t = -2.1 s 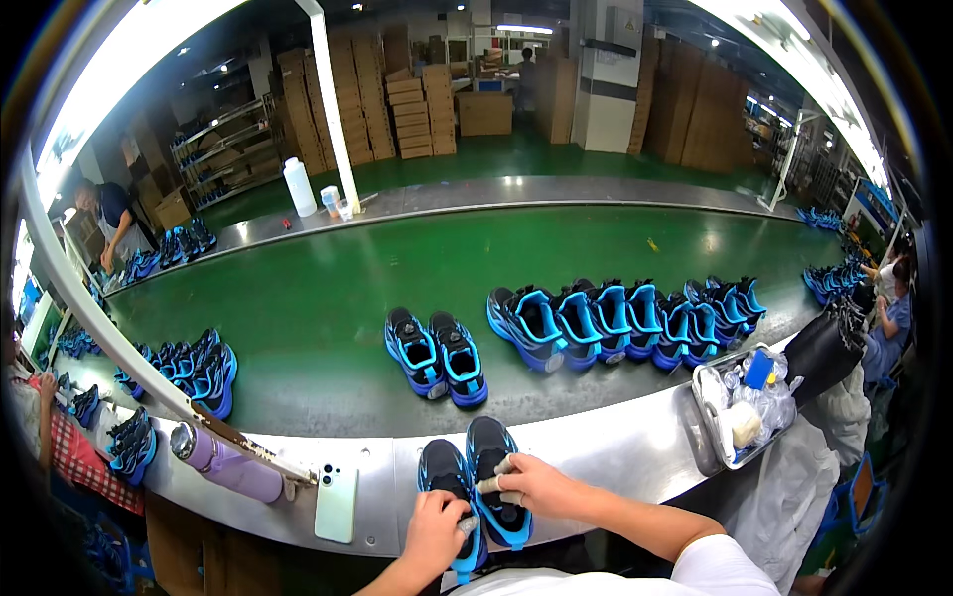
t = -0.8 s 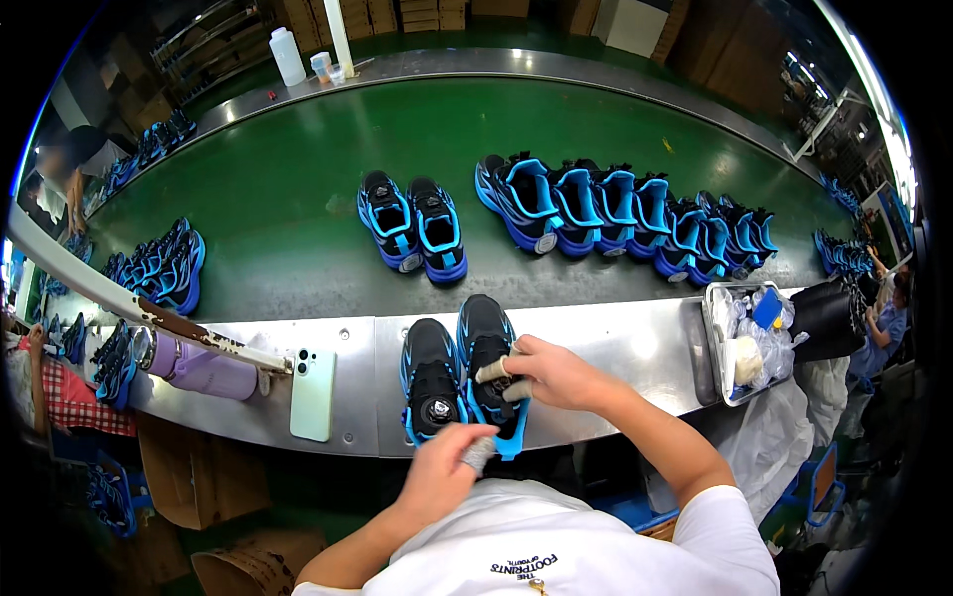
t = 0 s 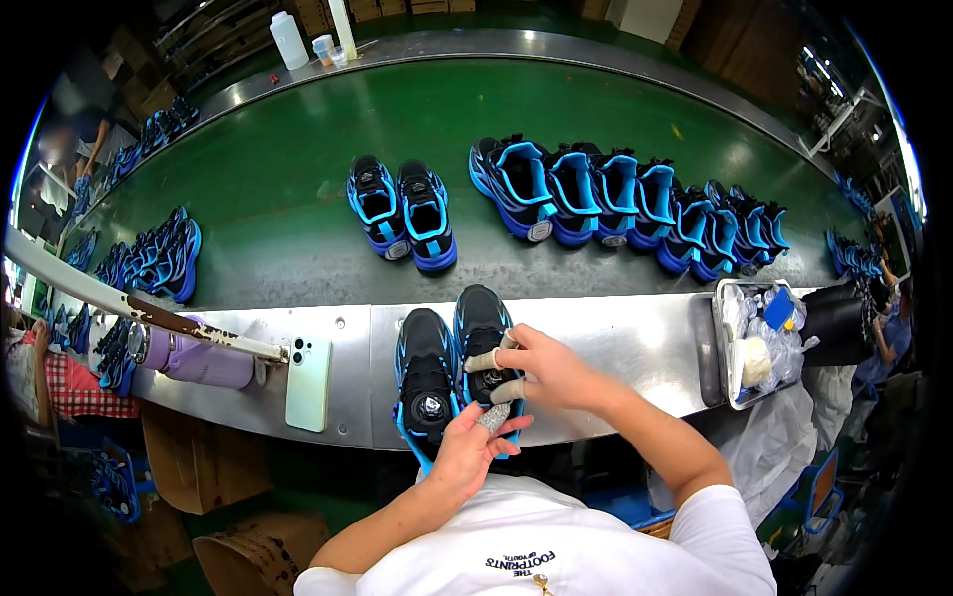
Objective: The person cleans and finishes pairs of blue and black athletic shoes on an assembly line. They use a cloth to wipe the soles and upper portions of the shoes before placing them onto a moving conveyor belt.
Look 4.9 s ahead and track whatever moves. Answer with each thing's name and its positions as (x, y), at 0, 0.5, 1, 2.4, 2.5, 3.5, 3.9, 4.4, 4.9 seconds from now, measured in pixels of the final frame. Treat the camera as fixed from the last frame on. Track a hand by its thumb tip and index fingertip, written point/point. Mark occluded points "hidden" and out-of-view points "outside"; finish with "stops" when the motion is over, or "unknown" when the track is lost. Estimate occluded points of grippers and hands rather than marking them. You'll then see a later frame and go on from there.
blue and black athletic shoe: (426, 380) (426, 380) (426, 380) (426, 380) (426, 380) (477, 395) (484, 390) stops
blue and black athletic shoe: (485, 358) (495, 357) (505, 354) (532, 351) (530, 350) (567, 375) stops
left hand: (501, 414)/(509, 397) (507, 411)/(514, 395) (516, 415)/(524, 402) (535, 412)/(546, 404) (538, 414)/(550, 406) (492, 418)/(505, 393) (496, 419)/(500, 388) (508, 421)/(512, 390) (512, 417)/(509, 384)
right hand: (499, 393)/(482, 366) (504, 393)/(489, 368) (510, 401)/(495, 378) (528, 395)/(522, 368) (529, 395)/(523, 367) (441, 355)/(430, 328) (442, 353)/(431, 326) (450, 354)/(438, 326) (455, 357)/(444, 329)

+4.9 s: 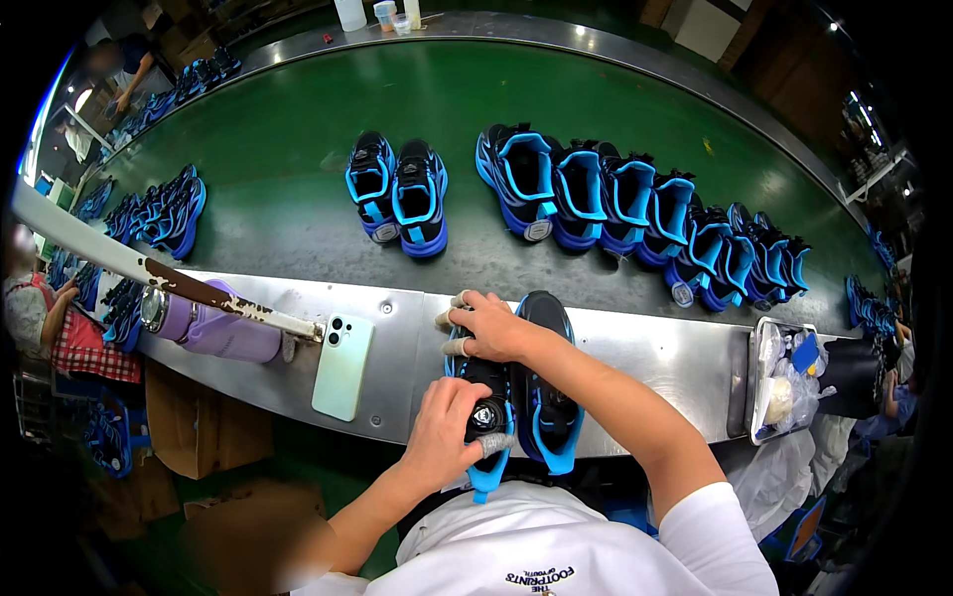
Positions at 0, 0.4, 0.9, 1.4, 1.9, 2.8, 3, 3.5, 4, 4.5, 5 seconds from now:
blue and black athletic shoe: (479, 395) (489, 391) (501, 378) (492, 351) (396, 178) (389, 193) stops
blue and black athletic shoe: (549, 387) (549, 387) (566, 384) (563, 370) (449, 177) (443, 183) stops
blue and black athletic shoe: (518, 180) (518, 180) (518, 180) (516, 172) (547, 173) (498, 359) (483, 357) (489, 363) (497, 361) (500, 354) (489, 355)
blue and black athletic shoe: (576, 194) (576, 194) (576, 194) (574, 177) (606, 183) (578, 381) (570, 374) (582, 383) (585, 381) (600, 381) (597, 387)
left hand: (493, 426)/(495, 390) (476, 432)/(504, 402) (540, 475)/(554, 435) (521, 453)/(520, 425) (438, 235)/(428, 213) (490, 392)/(521, 376) (505, 394)/(522, 383) (502, 407)/(530, 382) (517, 411)/(537, 396) (532, 405)/(534, 377) (526, 395)/(535, 381)
right hand: (449, 353)/(444, 323) (462, 344)/(454, 316) (568, 374)/(552, 347) (531, 216)/(546, 200) (576, 210)/(590, 199) (564, 416)/(551, 390) (570, 414)/(552, 387) (580, 409)/(565, 393) (584, 421)/(565, 411) (579, 422)/(561, 404) (569, 423)/(555, 402)

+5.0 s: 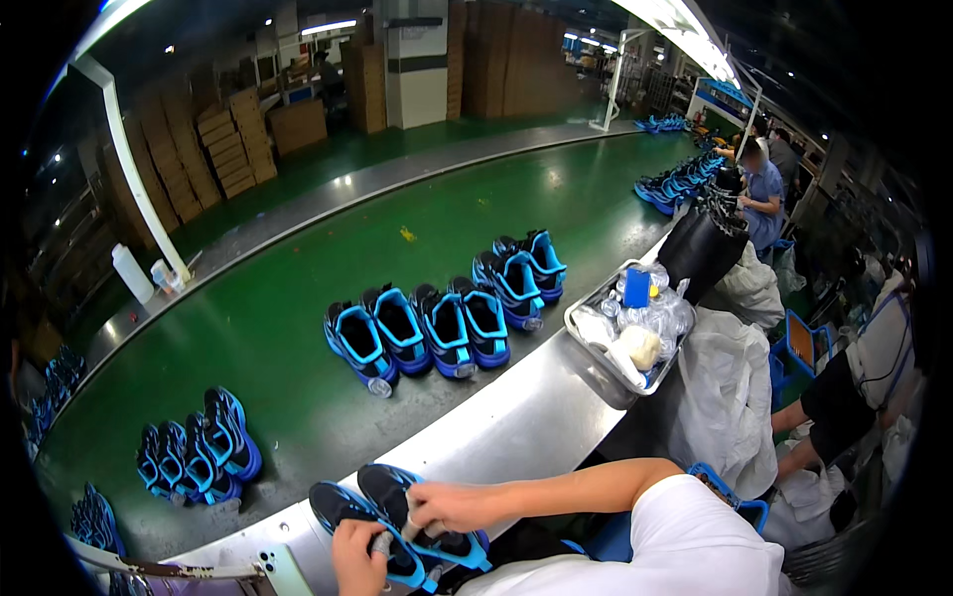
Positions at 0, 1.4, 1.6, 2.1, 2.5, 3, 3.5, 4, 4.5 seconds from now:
blue and black athletic shoe: (354, 524) (400, 513) stops
blue and black athletic shoe: (412, 508) (430, 501) (432, 499) (438, 494) (442, 492) (446, 490) (453, 487) (460, 487) (503, 468)
left hand: (382, 540)/(379, 528) (471, 539)/(479, 528) (475, 536)/(483, 526) (483, 533)/(489, 522) (489, 531)/(495, 518) (495, 528)/(501, 516) (501, 524)/(509, 513) (493, 515)/(504, 506) (483, 506)/(483, 497)
right hand: (429, 539)/(404, 533) (454, 519)/(434, 507) (457, 528)/(436, 518) (468, 524)/(440, 517) (472, 520)/(448, 510) (480, 514)/(454, 505) (487, 515)/(464, 504) (517, 506)/(482, 470) (556, 455)/(515, 444)

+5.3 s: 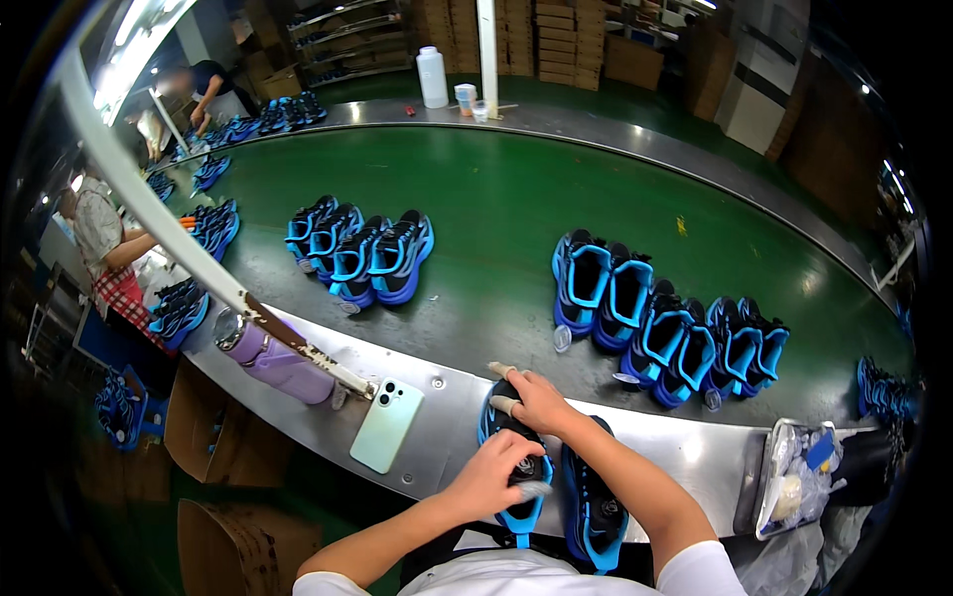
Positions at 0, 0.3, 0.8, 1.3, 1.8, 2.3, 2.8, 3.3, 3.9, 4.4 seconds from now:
blue and black athletic shoe: (515, 456) (516, 458) (520, 460) (524, 463) (533, 465) (544, 459) (548, 464) (571, 476) (527, 310) (493, 285)
blue and black athletic shoe: (596, 499) (596, 499) (596, 499) (596, 499) (596, 499) (596, 499) (613, 492) (624, 491) (587, 341) (541, 301)
blue and black athletic shoe: (581, 280) (581, 280) (581, 280) (581, 280) (581, 280) (581, 280) (562, 307) (651, 323) (641, 323) (609, 407)
blue and black athletic shoe: (622, 297) (622, 297) (622, 297) (622, 297) (622, 297) (622, 297) (612, 314) (696, 342) (684, 335) (659, 408)
blue and black athletic shoe: (655, 335) (655, 335) (655, 335) (655, 335) (655, 335) (655, 335) (655, 335) (737, 371) (726, 368) (726, 368)
blue and black athletic shoe: (688, 358) (688, 358) (688, 358) (688, 358) (688, 358) (688, 358) (688, 358) (763, 382) (758, 376) (758, 376)
blue and black athletic shoe: (730, 349) (730, 349) (730, 349) (730, 349) (730, 349) (730, 349) (730, 349) (782, 358) stops
blue and black athletic shoe: (762, 353) (762, 353) (762, 353) (762, 353) (762, 353) (762, 353) (762, 353) (807, 361) stops
left hand: (528, 478)/(535, 453) (529, 482)/(545, 459) (541, 487)/(547, 458) (551, 480)/(547, 447) (548, 486)/(553, 457) (541, 553)/(561, 523) (575, 541)/(607, 512) (599, 553)/(637, 540) (551, 390)/(567, 367) (591, 447)/(583, 387)
right hand: (495, 403)/(494, 367) (500, 407)/(499, 370) (504, 402)/(502, 369) (508, 406)/(507, 372) (515, 407)/(513, 374) (598, 327)/(605, 303) (571, 355)/(588, 339) (649, 369)/(668, 354) (640, 373)/(656, 356) (614, 467)/(630, 441)

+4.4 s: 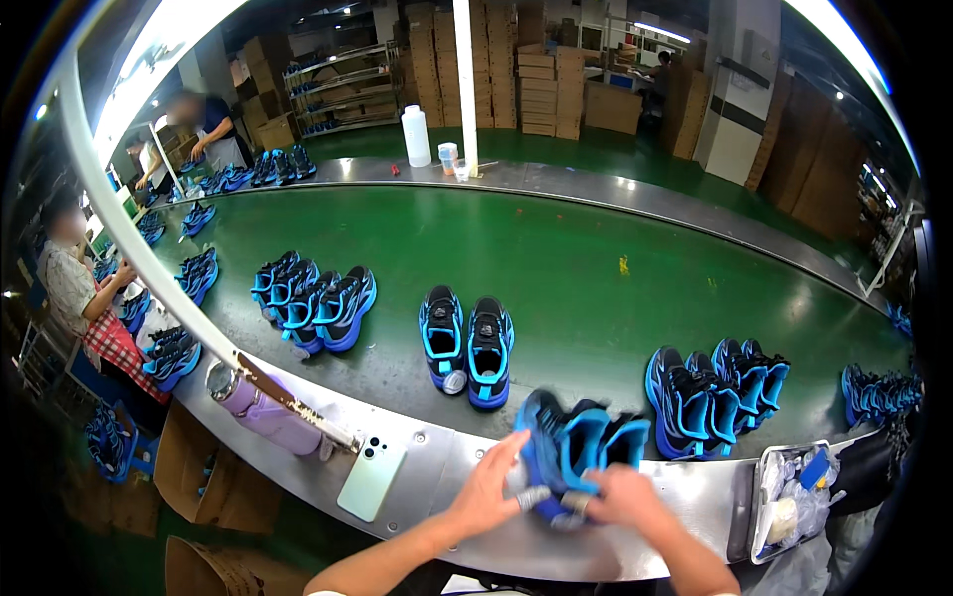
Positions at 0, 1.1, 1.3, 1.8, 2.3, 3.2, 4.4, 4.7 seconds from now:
blue and black athletic shoe: (558, 451) (511, 501) (514, 502) (518, 500) (532, 503) (537, 506) (549, 510) (556, 514)
blue and black athletic shoe: (616, 450) (565, 510) (571, 514) (577, 511) (593, 510) (597, 514) (606, 516) (608, 514)
left hand: (539, 489)/(528, 433) (509, 513)/(540, 486) (539, 514)/(553, 501) (528, 521)/(550, 503) (550, 525)/(565, 496) (558, 540)/(567, 515) (546, 529)/(564, 510) (595, 581)/(609, 564)
right hand: (569, 508)/(587, 483) (581, 534)/(563, 503) (599, 533)/(576, 510) (602, 535)/(577, 521) (614, 534)/(595, 518) (597, 545)/(589, 524) (610, 543)/(608, 521) (622, 542)/(614, 519)

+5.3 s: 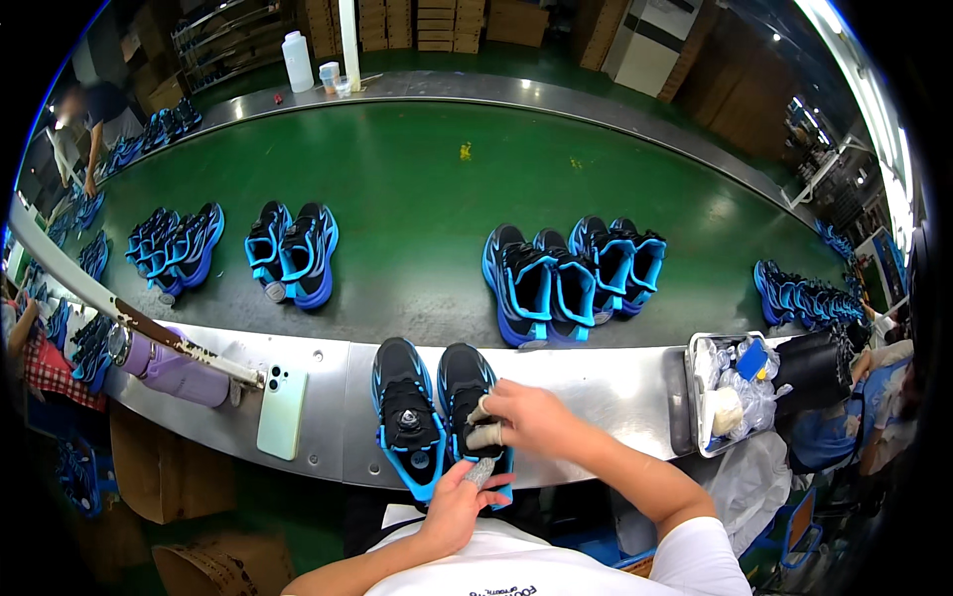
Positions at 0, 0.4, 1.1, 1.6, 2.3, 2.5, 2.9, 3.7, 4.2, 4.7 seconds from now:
blue and black athletic shoe: (408, 417) (408, 417) (408, 417) (408, 417) (408, 417) (408, 417) (408, 417) (408, 417) (424, 428) (422, 425)
blue and black athletic shoe: (474, 414) (478, 416) (475, 410) (475, 409) (476, 409) (479, 410) (479, 411) (485, 415) (490, 429) (490, 429)
blue and black athletic shoe: (518, 283) (518, 261) (564, 267) stops
blue and black athletic shoe: (567, 288) (572, 283) (613, 276) stops
blue and black athletic shoe: (602, 265) (606, 263) (638, 252) stops
blue and black athletic shoe: (640, 267) (644, 268) (673, 255) stops
left hand: (485, 470)/(497, 456) (492, 470)/(503, 464) (495, 472)/(508, 461) (496, 474)/(510, 464) (499, 470)/(512, 464) (497, 477)/(511, 466) (497, 477)/(509, 468) (498, 484)/(505, 484) (425, 445)/(441, 417) (430, 446)/(438, 412)
right hand: (481, 424)/(479, 403) (508, 300)/(507, 290) (492, 449)/(478, 429) (494, 449)/(478, 432) (488, 451)/(476, 427) (493, 452)/(478, 432) (495, 444)/(476, 424) (493, 437)/(483, 412) (390, 377)/(381, 346) (390, 373)/(382, 341)

